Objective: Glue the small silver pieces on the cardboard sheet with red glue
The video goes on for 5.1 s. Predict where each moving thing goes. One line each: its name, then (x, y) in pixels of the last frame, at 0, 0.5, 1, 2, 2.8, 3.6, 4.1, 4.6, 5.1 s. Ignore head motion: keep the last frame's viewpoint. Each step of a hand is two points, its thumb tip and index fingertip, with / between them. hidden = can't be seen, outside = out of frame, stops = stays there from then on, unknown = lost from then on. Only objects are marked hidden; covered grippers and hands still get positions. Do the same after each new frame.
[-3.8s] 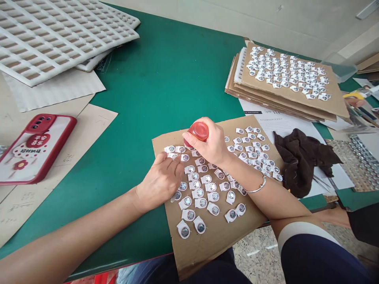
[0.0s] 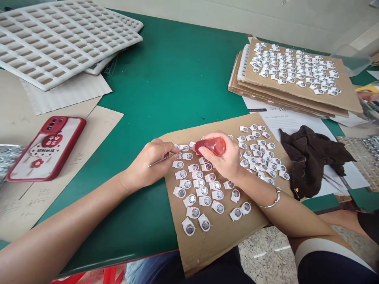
red glue squeeze bottle: (211, 147) (211, 147) (213, 141) (211, 143) (209, 144) (235, 124) (226, 110) (203, 118) (201, 119)
flat metal tweezers: (163, 160) (163, 159) (162, 158) (162, 157) (162, 157) (148, 146) (147, 162) (154, 172) (159, 183)
left hand: (179, 155)/(180, 156) (178, 156)/(180, 155) (175, 156)/(179, 155) (176, 155)/(180, 154) (177, 155)/(180, 155) (168, 142)/(169, 141) (162, 156)/(165, 154) (166, 163)/(172, 158) (167, 166)/(174, 165)
right hand: (200, 149)/(206, 140) (200, 149)/(206, 141) (205, 142)/(208, 137) (203, 144)/(206, 138) (201, 146)/(204, 138) (248, 115)/(235, 116) (238, 92)/(222, 99) (201, 106)/(199, 104) (199, 108)/(198, 109)

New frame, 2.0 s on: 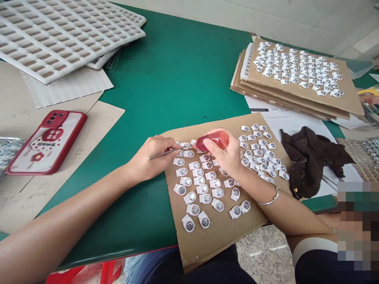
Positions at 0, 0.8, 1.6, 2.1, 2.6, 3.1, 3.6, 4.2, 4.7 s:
red glue squeeze bottle: (213, 141) (211, 142) (238, 122) (229, 107) (206, 116) (204, 116) (188, 131) stops
flat metal tweezers: (163, 154) (163, 154) (150, 141) (149, 158) (155, 168) (160, 180) hidden hidden hidden
left hand: (177, 152)/(181, 151) (178, 152)/(181, 152) (170, 139)/(171, 137) (164, 153)/(167, 150) (167, 160)/(174, 155) (169, 162)/(175, 162) (174, 165)/(177, 165) stops
right hand: (205, 142)/(208, 135) (203, 143)/(206, 136) (252, 113)/(238, 115) (243, 89)/(226, 96) (205, 103)/(202, 101) (203, 105)/(201, 107) (176, 132)/(186, 126) (173, 136)/(183, 127) (174, 136)/(184, 127)

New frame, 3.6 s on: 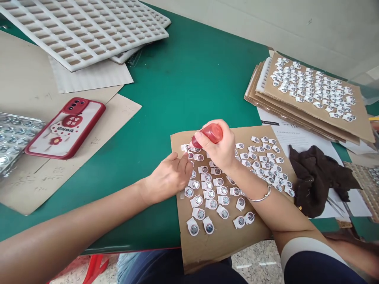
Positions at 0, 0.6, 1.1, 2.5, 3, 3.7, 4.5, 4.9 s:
red glue squeeze bottle: (208, 135) (205, 137) (206, 137) (208, 134) (208, 134) (222, 144) (217, 145) (216, 145)
flat metal tweezers: hidden hidden hidden hidden (182, 186) (167, 166) stops
left hand: (187, 166)/(188, 167) (187, 166)/(187, 166) (187, 166)/(187, 166) (186, 165)/(187, 167) (185, 165)/(188, 167) (180, 160)/(187, 156) stops
right hand: (196, 135)/(205, 129) (193, 138)/(202, 131) (193, 138)/(202, 130) (196, 136)/(205, 128) (193, 137)/(204, 129) (213, 145)/(219, 137) (207, 147)/(213, 138) (206, 148)/(212, 139)

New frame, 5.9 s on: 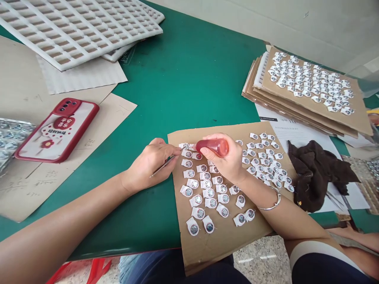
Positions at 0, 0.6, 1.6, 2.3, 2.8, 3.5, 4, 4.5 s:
red glue squeeze bottle: (213, 148) (212, 147) (211, 149) (209, 148) (208, 149) (211, 147) (295, 110) (365, 125)
flat metal tweezers: (163, 165) (161, 161) (159, 150) (159, 148) (158, 147) (158, 147) (127, 121) (116, 106)
left hand: (176, 159)/(183, 156) (175, 156)/(180, 153) (175, 150)/(177, 148) (176, 149)/(177, 148) (176, 148)/(176, 148) (176, 148)/(176, 148) (149, 117)/(145, 114) (120, 103)/(133, 107)
right hand: (202, 151)/(208, 139) (201, 152)/(207, 140) (201, 151)/(206, 140) (198, 152)/(203, 141) (198, 153)/(204, 141) (201, 152)/(207, 140) (330, 98)/(300, 96) (364, 132)/(351, 126)

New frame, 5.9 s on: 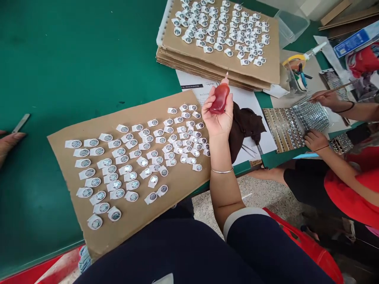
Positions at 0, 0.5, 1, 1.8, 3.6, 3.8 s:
red glue squeeze bottle: (220, 97) (234, 106) (224, 105) (214, 103) stops
right hand: (231, 96)/(218, 87) (241, 97)/(233, 99) (216, 101)/(227, 99) (209, 103)/(216, 99) (158, 180)/(152, 173) (156, 178)/(150, 175)

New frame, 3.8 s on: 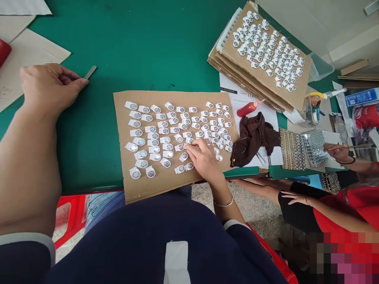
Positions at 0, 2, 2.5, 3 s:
right hand: (190, 151)/(183, 148) (256, 137)/(254, 134) (280, 163)/(275, 161) (267, 168)/(265, 165)

